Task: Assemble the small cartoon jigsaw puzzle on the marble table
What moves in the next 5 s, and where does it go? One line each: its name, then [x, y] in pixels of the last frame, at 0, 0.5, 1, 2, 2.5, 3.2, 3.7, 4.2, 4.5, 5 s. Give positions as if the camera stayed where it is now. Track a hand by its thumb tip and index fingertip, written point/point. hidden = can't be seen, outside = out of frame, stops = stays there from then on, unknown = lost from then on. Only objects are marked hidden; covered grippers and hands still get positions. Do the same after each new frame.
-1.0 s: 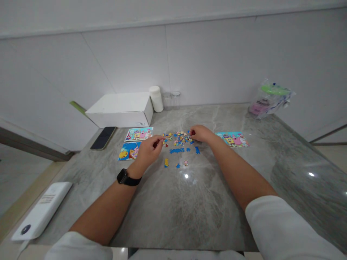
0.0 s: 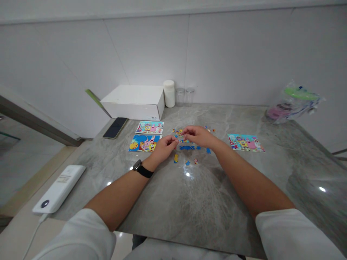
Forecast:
small patterned puzzle piece: [182, 136] [181, 137] [182, 140] [196, 141] [196, 142] hidden hidden hidden hidden hidden
left hand: [179, 141]/[177, 144] [179, 139]/[177, 144] [182, 142]/[180, 144] [187, 155]/[191, 154] [191, 163]/[195, 157] stops
right hand: [183, 138]/[181, 137] [181, 138]/[183, 141] [183, 140]/[185, 143] [197, 144]/[199, 144] [196, 146]/[198, 147] [197, 147]/[199, 147] [197, 147]/[199, 148] [196, 145]/[199, 148] [197, 149]/[197, 149] [199, 146]/[200, 147]

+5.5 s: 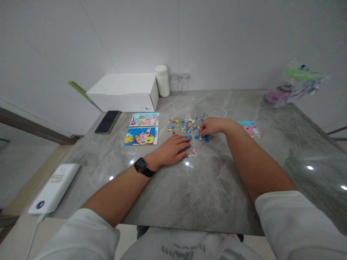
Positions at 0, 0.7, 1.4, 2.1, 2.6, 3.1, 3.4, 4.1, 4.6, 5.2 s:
blue puzzle piece: hidden hidden hidden hidden hidden hidden [204, 116] [200, 116] [197, 115] [181, 125]
left hand: [189, 154]/[193, 147] [193, 155]/[197, 145] [196, 157]/[200, 145] [199, 153]/[201, 145] [202, 152]/[202, 146] [173, 124]/[168, 133] [165, 118]/[165, 127] [171, 124]/[166, 133] [172, 124]/[168, 132] [179, 128]/[179, 131]
right hand: [202, 137]/[203, 137] [201, 136]/[201, 138] [202, 136]/[202, 136] [201, 130]/[201, 131] [208, 119]/[209, 120] [221, 120]/[219, 121] [210, 119]/[209, 118] [195, 122]/[193, 120] [198, 114]/[198, 117] [181, 126]/[184, 129]

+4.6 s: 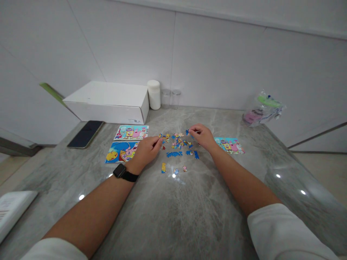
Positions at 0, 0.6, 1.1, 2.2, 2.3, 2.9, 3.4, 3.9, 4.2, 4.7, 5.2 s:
blue puzzle piece: [188, 131] [173, 142] [170, 144] [171, 144] [170, 144] [165, 152] [166, 154] stops
left hand: [163, 140]/[158, 149] [170, 145]/[170, 147] [169, 143]/[167, 146] [170, 145]/[168, 146] [169, 144]/[167, 145] [165, 153]/[163, 155] [164, 152]/[161, 156] [166, 152]/[163, 154] stops
right hand: [189, 131]/[188, 133] [173, 143]/[175, 146] [172, 146]/[174, 149] [171, 146]/[171, 140] [171, 148]/[170, 143] [174, 150]/[170, 149] [172, 156]/[169, 156] stops

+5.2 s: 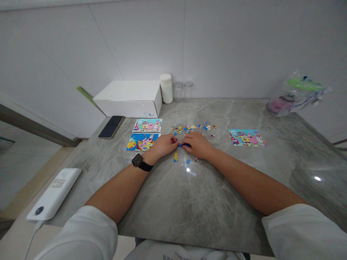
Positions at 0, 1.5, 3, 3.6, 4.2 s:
left hand: [178, 143]/[176, 144] [177, 158]/[178, 145] [169, 124]/[171, 131] stops
right hand: [183, 146]/[181, 145] [195, 145]/[194, 144] [197, 125]/[197, 125] [202, 128]/[199, 126] [200, 125]/[199, 125]

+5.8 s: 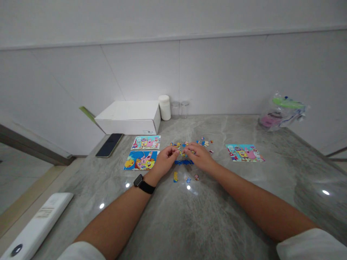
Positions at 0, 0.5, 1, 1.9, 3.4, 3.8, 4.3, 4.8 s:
yellow and blue patterned puzzle piece: [183, 152] [180, 154] [182, 151] [190, 160] [201, 173] [203, 173] [203, 177] hidden
left hand: [180, 151]/[178, 155] [179, 149]/[177, 156] [183, 154]/[180, 156] [187, 160]/[187, 162] [189, 189]/[192, 185] stops
right hand: [184, 151]/[182, 154] [183, 155]/[183, 159] [184, 153]/[183, 158] [191, 160]/[188, 155] [203, 176]/[200, 172] [205, 176]/[201, 171] [206, 181]/[202, 175] [199, 178]/[197, 173]

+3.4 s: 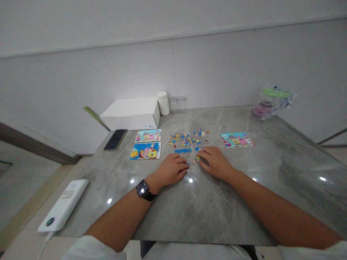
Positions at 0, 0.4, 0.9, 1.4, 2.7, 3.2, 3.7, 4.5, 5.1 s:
yellow puzzle piece: hidden hidden hidden hidden hidden hidden [202, 131] [204, 133] [193, 148]
left hand: [188, 171]/[190, 169] [188, 171]/[191, 170] [188, 171]/[191, 170] [189, 171]/[192, 170] [187, 170]/[189, 167] [182, 170]/[187, 163] [182, 169]/[185, 161] [183, 161]/[183, 157] [192, 149]/[187, 156]
right hand: [200, 161]/[197, 158] [201, 161]/[198, 157] [203, 165]/[199, 161] [197, 163]/[195, 159] [219, 144]/[216, 140] [215, 138]/[212, 134] [204, 132]/[201, 131] [205, 135]/[206, 138] [197, 154]/[195, 154]

